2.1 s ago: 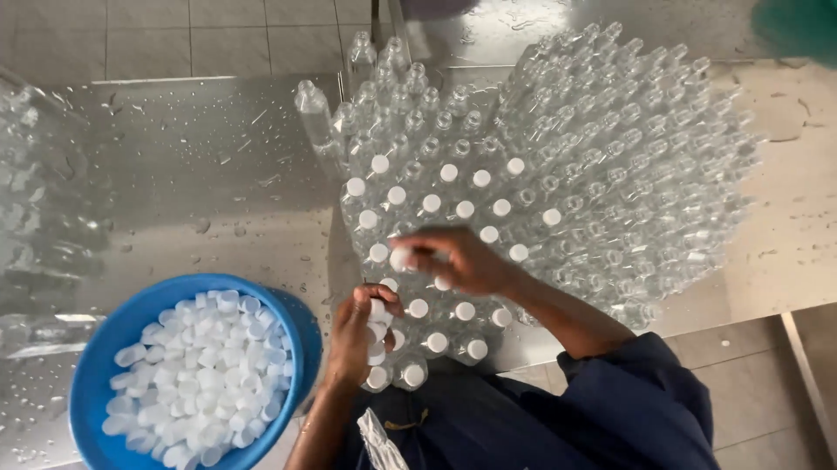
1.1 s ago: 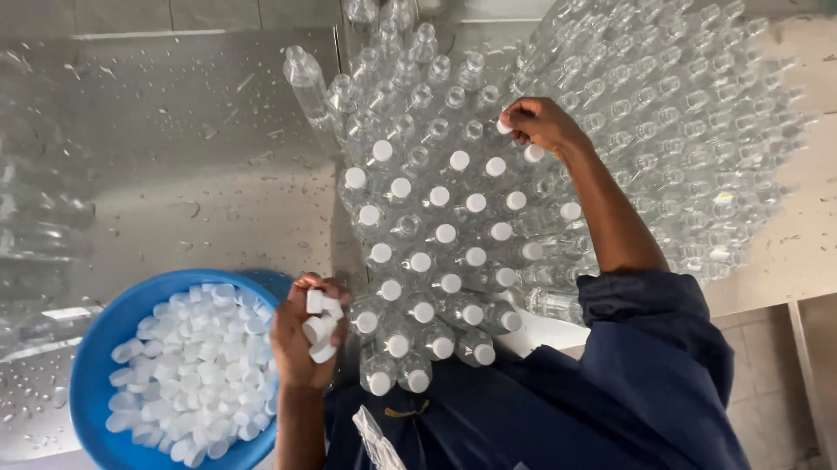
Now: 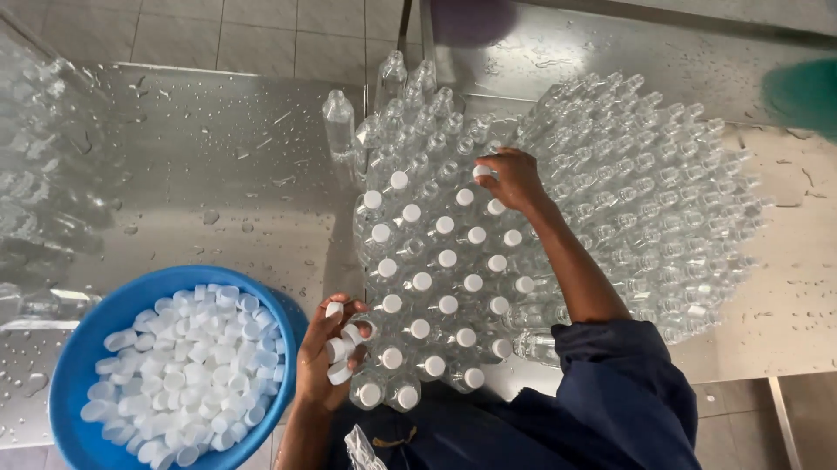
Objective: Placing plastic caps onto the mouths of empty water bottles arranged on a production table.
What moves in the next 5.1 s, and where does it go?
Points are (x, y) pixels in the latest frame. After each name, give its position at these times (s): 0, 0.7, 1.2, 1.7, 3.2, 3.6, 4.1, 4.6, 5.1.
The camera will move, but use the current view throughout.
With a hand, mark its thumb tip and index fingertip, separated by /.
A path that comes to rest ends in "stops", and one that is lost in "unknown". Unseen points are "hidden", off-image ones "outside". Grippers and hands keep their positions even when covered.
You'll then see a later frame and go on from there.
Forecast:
white bottle cap: hidden hidden (397, 327) (494, 142) stops
white bottle cap: hidden hidden hidden hidden (424, 213) (447, 163) (446, 170) (450, 159) (450, 159)
white bottle cap: hidden hidden hidden hidden hidden hidden hidden (373, 318) (428, 144)
handful of white caps: (344, 349) (343, 331) (387, 365) (323, 353) (354, 365) (332, 382) (332, 402) (376, 344) (332, 375)
left hand: (337, 313)/(346, 301) (329, 289)/(353, 279) (372, 305)/(402, 315) (285, 299)/(341, 314) (350, 326)/(360, 313) (320, 357)/(328, 355) (330, 378)/(338, 372) (347, 302)/(388, 304) (301, 332)/(338, 312)
right hand: (476, 179)/(477, 162) (477, 171)/(478, 171) (412, 325)/(396, 307) (485, 141)/(492, 140) (423, 228)/(422, 201) (443, 168)/(444, 158) (443, 164)/(445, 167) (382, 333)/(373, 311) (433, 144)/(431, 145)

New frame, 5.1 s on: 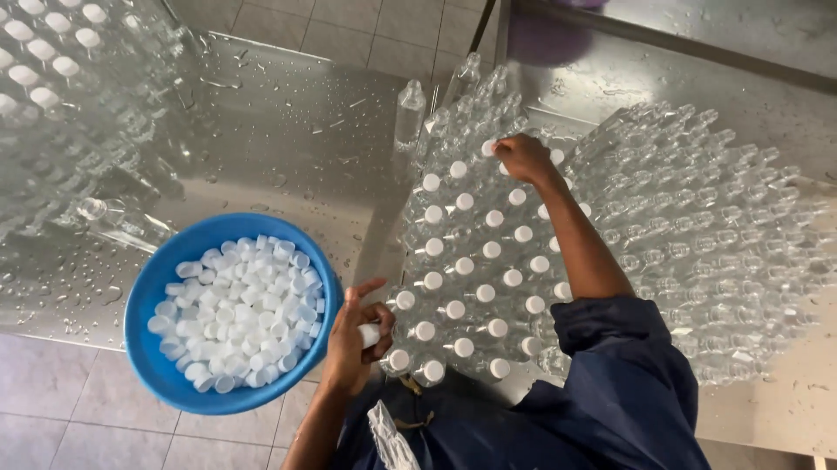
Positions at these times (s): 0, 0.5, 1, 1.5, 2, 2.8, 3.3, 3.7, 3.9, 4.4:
white bottle cap: hidden hidden hidden (447, 289) (546, 111) (551, 124) stops
white bottle cap: hidden hidden hidden hidden hidden hidden hidden hidden (370, 255) (533, 144)
handful of white caps: (369, 336) (338, 324) (389, 265) (433, 301) hidden hidden hidden hidden hidden hidden
handful of white caps: hidden hidden hidden hidden hidden (263, 269) (252, 269) (362, 263) (369, 263) (354, 258)
left hand: (349, 289)/(383, 280) (321, 283)/(351, 278) (389, 273)/(395, 255) (431, 297)/(452, 285) (266, 292)/(255, 277) (276, 267)/(261, 257) (236, 257)/(250, 248) (338, 246)/(358, 244) (350, 239)/(370, 236) (343, 236)/(359, 229)
right hand: (496, 148)/(493, 149) (477, 151)/(482, 162) (476, 155)/(482, 148) (454, 287)/(436, 272) (529, 122)/(536, 113) (553, 120)/(547, 124) (492, 134)/(493, 116) (351, 267)/(345, 236) (376, 265)/(366, 240) (530, 146)/(533, 135)

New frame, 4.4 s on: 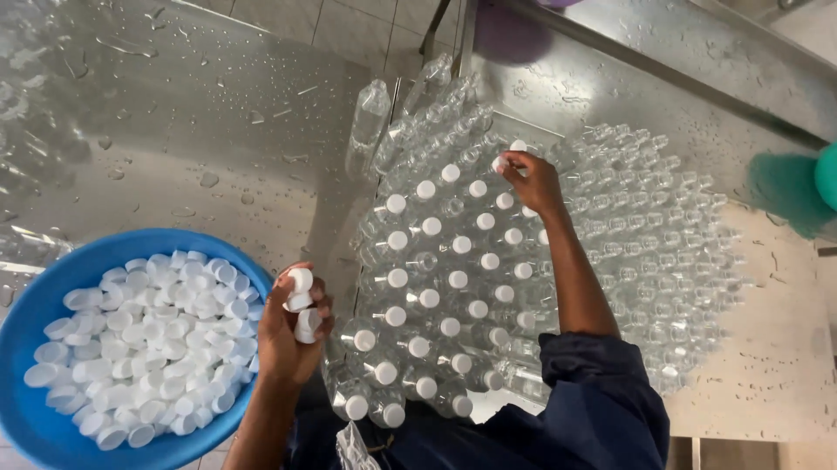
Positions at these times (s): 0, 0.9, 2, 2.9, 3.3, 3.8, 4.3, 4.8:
white bottle cap: hidden (387, 275) (468, 152) stops
white bottle cap: hidden hidden hidden hidden (382, 291) (500, 121) (491, 131) (490, 130)
handful of white caps: (302, 303) (379, 299) (314, 312) (373, 303) (382, 306) (344, 302) (301, 305) (298, 294)
left hand: (288, 279)/(309, 267) (378, 270)/(392, 263) (313, 272)/(331, 263) (345, 270)/(367, 281) (340, 271)/(358, 273) (316, 269)/(335, 277) (278, 271)/(290, 282) (276, 269)/(286, 280)
right hand: (497, 167)/(501, 154) (460, 186)/(463, 163) (470, 150)/(463, 144) (380, 297)/(379, 282) (382, 310)/(379, 283) (495, 133)/(501, 107) (487, 129)/(488, 122) (482, 128)/(485, 133)

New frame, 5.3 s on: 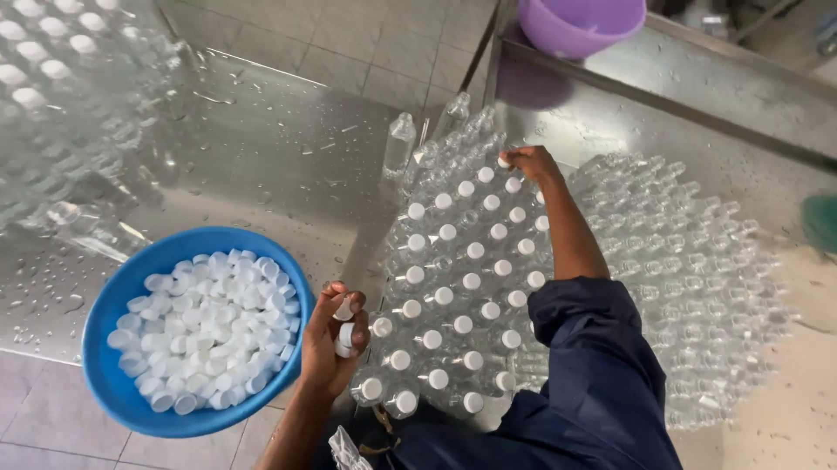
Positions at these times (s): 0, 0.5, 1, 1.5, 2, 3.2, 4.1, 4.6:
white bottle cap: hidden (387, 350) (406, 321) (500, 132) stops
white bottle cap: hidden hidden hidden hidden hidden (329, 275) (292, 265) (367, 246)
handful of white caps: (345, 326) (388, 365) (403, 343) (278, 325) (296, 308) hidden hidden hidden
left hand: (338, 297)/(341, 294) (363, 330)/(401, 317) (409, 323)/(377, 267) (270, 301)/(281, 301) (292, 287)/(295, 282) (316, 259)/(331, 265) (288, 269)/(288, 259) (373, 240)/(381, 235)
right hand: (498, 156)/(502, 161) (430, 283)/(414, 264) (417, 328)/(396, 307) (494, 142)/(497, 128) (497, 137)/(498, 139) (454, 155)/(457, 144) (456, 162)/(460, 163) (389, 248)/(377, 216)

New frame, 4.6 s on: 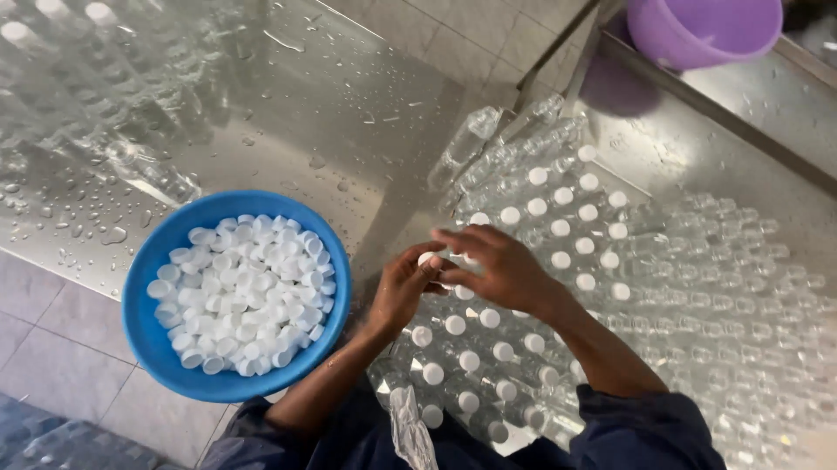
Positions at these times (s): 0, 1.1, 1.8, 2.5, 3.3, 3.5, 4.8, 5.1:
white bottle cap: (429, 262) (512, 179) stops
white bottle cap: hidden hidden hidden (397, 277) (562, 156) (565, 160) hidden hidden
handful of white caps: hidden hidden (278, 231) (351, 288) (326, 297) (334, 295) (289, 285) (261, 289)
left hand: (435, 256)/(442, 248) (303, 270)/(279, 232) (285, 235)/(283, 224) (342, 278)/(341, 262) (325, 294)/(330, 277) (334, 290)/(338, 277) (289, 260)/(293, 251) (255, 260)/(262, 258)
right hand: (450, 266)/(443, 229) (510, 168)/(512, 172) (514, 173)/(514, 176) (394, 267)/(397, 252) (562, 148)/(556, 158) (562, 155)/(560, 162) (508, 135)/(508, 151) (504, 139)/(504, 149)

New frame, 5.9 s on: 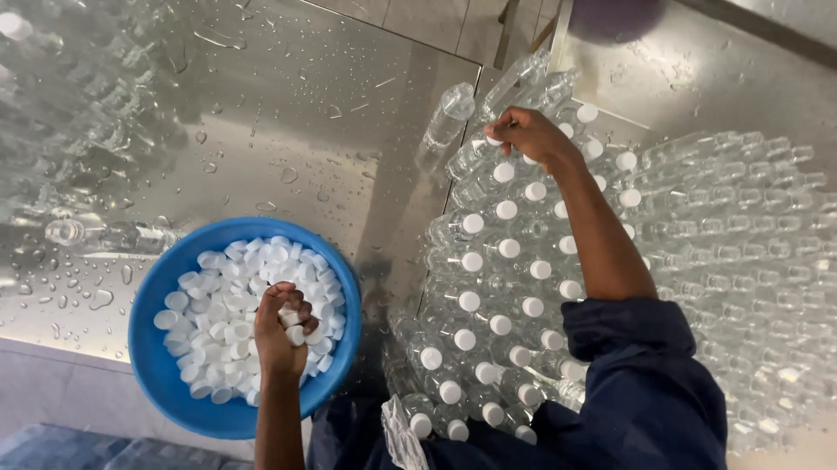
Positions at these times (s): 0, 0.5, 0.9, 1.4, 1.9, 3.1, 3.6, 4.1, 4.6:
white bottle cap: hidden hidden hidden hidden hidden (536, 111) (516, 116) (517, 122) (512, 135)
handful of white caps: (293, 326) (360, 319) (360, 344) (334, 324) (336, 336) (347, 352) (362, 437) (331, 394) (372, 308)
left hand: (282, 297)/(288, 287) (353, 297)/(352, 276) (352, 323)/(354, 302) (326, 304)/(330, 282) (328, 314)/(334, 293) (337, 328)/(338, 312) (384, 399)/(389, 401) (331, 366)/(334, 360) (370, 279)/(371, 272)
right hand: (489, 137)/(490, 134) (486, 136)/(491, 134) (490, 133)/(486, 129) (487, 133)/(488, 139) (484, 134)/(481, 134) (533, 107)/(536, 100) (518, 109)/(517, 111) (518, 112)/(519, 115) (377, 324)/(369, 293)

